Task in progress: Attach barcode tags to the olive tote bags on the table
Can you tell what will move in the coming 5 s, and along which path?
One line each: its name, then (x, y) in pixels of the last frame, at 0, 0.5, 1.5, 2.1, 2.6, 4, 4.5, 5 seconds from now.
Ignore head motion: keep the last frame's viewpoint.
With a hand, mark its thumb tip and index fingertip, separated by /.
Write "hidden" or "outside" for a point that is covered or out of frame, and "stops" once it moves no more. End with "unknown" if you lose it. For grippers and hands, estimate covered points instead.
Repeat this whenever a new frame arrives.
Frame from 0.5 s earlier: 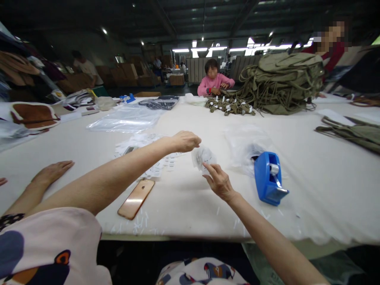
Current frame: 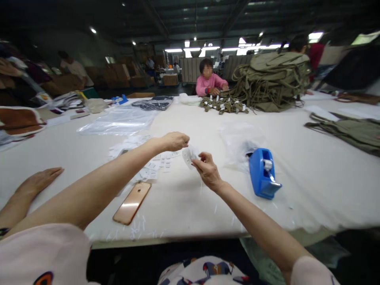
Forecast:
bundle of white barcode tags: (191, 157) (195, 167) (197, 180) (197, 183) (193, 184) (190, 190) (166, 199) (159, 214)
grey tape dispenser: (123, 154) (123, 154) (123, 154) (123, 154) (123, 154) (96, 172) (96, 179) (96, 179)
left hand: (186, 147)/(184, 147) (191, 150)/(189, 150) (200, 168)/(201, 162) (198, 163)/(199, 169) (169, 166)/(169, 158) (111, 170)/(94, 160) (170, 189)/(175, 183) (143, 200)/(150, 204)
right hand: (194, 165)/(190, 164) (193, 151)/(194, 147) (193, 159)/(194, 161) (189, 158)/(193, 159) (197, 161)/(200, 162) (188, 173)/(193, 175) (156, 188)/(166, 193) (141, 171)/(141, 168)

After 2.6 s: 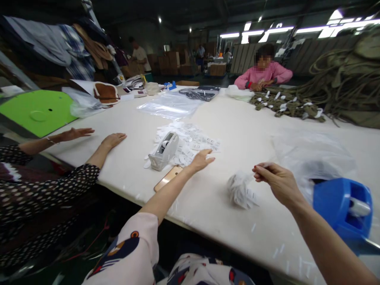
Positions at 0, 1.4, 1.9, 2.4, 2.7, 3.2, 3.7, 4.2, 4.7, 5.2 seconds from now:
bundle of white barcode tags: (242, 191) (238, 197) (214, 197) (197, 205) (191, 205) (185, 200) (184, 201) (187, 198) (158, 175) (156, 167)
grey tape dispenser: (164, 151) (150, 146) (148, 151) stops
small bunch of white barcode tags: hidden hidden hidden (168, 154) (168, 154) (161, 156) (155, 158) (160, 152) (160, 153) (168, 151)
left hand: (212, 161)/(212, 153) (161, 148)/(151, 136) (219, 188)/(223, 183) (184, 185)/(189, 191) (176, 187)/(181, 192) (175, 187)/(180, 191) (175, 187)/(180, 192) (176, 186)/(182, 191) (143, 162)/(144, 163) (144, 152)/(147, 155)
right hand: (255, 167)/(255, 169) (241, 178)/(244, 181) (209, 183)/(215, 191) (186, 157)/(185, 155) (161, 162)/(163, 156) (153, 163)/(153, 163) (154, 161)/(154, 164) (165, 140)/(168, 142) (164, 146)/(166, 147) (173, 134)/(176, 135)

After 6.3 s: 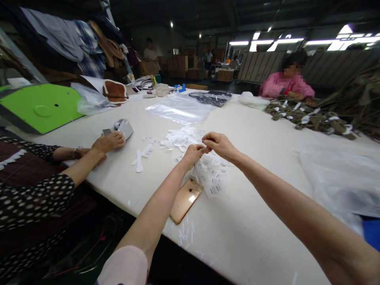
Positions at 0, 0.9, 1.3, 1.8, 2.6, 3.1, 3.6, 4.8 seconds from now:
bundle of white barcode tags: (209, 172) (219, 167) (222, 173) (223, 177) (222, 182) (231, 191) (243, 198) (270, 188)
left hand: (209, 148)/(207, 153) (207, 138)/(206, 145) (209, 149)/(210, 154) (216, 155)/(215, 160) (215, 155)/(214, 160) (226, 161)/(226, 170) unknown
right hand: (206, 142)/(205, 142) (234, 164)/(227, 165) (239, 172)/(236, 169) (238, 178)/(237, 174) (235, 176)/(227, 170) (239, 176)/(233, 166) (244, 166)/(244, 169) (275, 160)/(277, 163)

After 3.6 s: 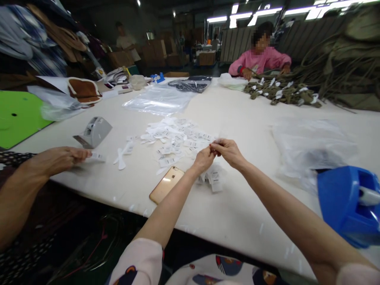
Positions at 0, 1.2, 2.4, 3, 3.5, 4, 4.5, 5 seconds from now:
bundle of white barcode tags: (212, 174) (231, 160) (224, 176) (249, 165) (251, 169) (259, 170) (258, 169) (249, 172)
right hand: (210, 146)/(212, 149) (233, 134)/(236, 138) (220, 153)/(221, 155) (266, 139)/(268, 140) (272, 145)/(273, 145) (281, 149)/(280, 152) (267, 146)/(264, 151) (255, 149)/(252, 153)

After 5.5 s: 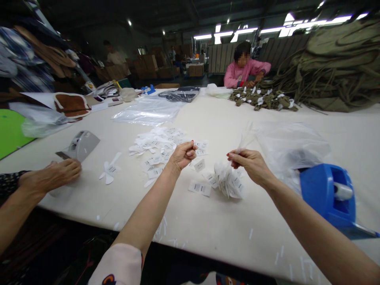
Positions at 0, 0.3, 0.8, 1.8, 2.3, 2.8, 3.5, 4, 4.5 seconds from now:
bundle of white barcode tags: (228, 180) (225, 181) (237, 160) (241, 184) (235, 167) (237, 162) (238, 165) (238, 171) (239, 169)
left hand: (196, 143)/(192, 146) (218, 156)/(211, 157) (218, 146)/(221, 158) (249, 193)/(246, 195) (244, 191)/(238, 186) (245, 186)/(239, 185) (244, 184)/(239, 184) (243, 183)/(239, 183) (245, 186)/(242, 186)
right hand: (230, 155)/(229, 158) (228, 153)/(228, 157) (246, 138)/(247, 140) (214, 170)/(208, 167) (194, 170)/(194, 172) (203, 158)/(201, 158) (206, 157)/(205, 157) (213, 161)/(214, 162) (223, 152)/(224, 154)

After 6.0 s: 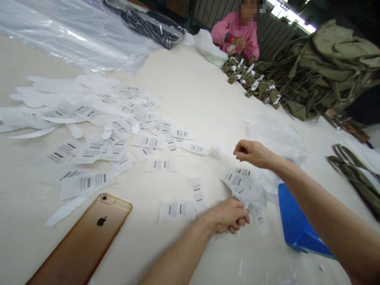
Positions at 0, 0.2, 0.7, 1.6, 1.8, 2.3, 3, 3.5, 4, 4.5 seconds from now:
bundle of white barcode tags: (246, 188) (245, 187) (236, 174) (232, 185) (231, 185) (238, 183) (226, 177) (234, 177) (231, 175) (227, 174)
left hand: (248, 214)/(247, 220) (250, 208)/(247, 215) (239, 191)/(240, 197) (243, 200)/(244, 208) (243, 200)/(244, 207) (243, 199)/(244, 205) (242, 203)/(244, 206) (241, 193)/(242, 200) (242, 192)/(240, 195) (238, 194)/(236, 197)
right hand: (237, 155)/(236, 154) (274, 134)/(269, 128) (253, 213)/(242, 206) (206, 159)/(207, 158) (207, 159)/(209, 161) (214, 157)/(215, 154) (187, 146)/(191, 148) (248, 132)/(250, 128) (244, 207)/(234, 207) (225, 184)/(218, 180)

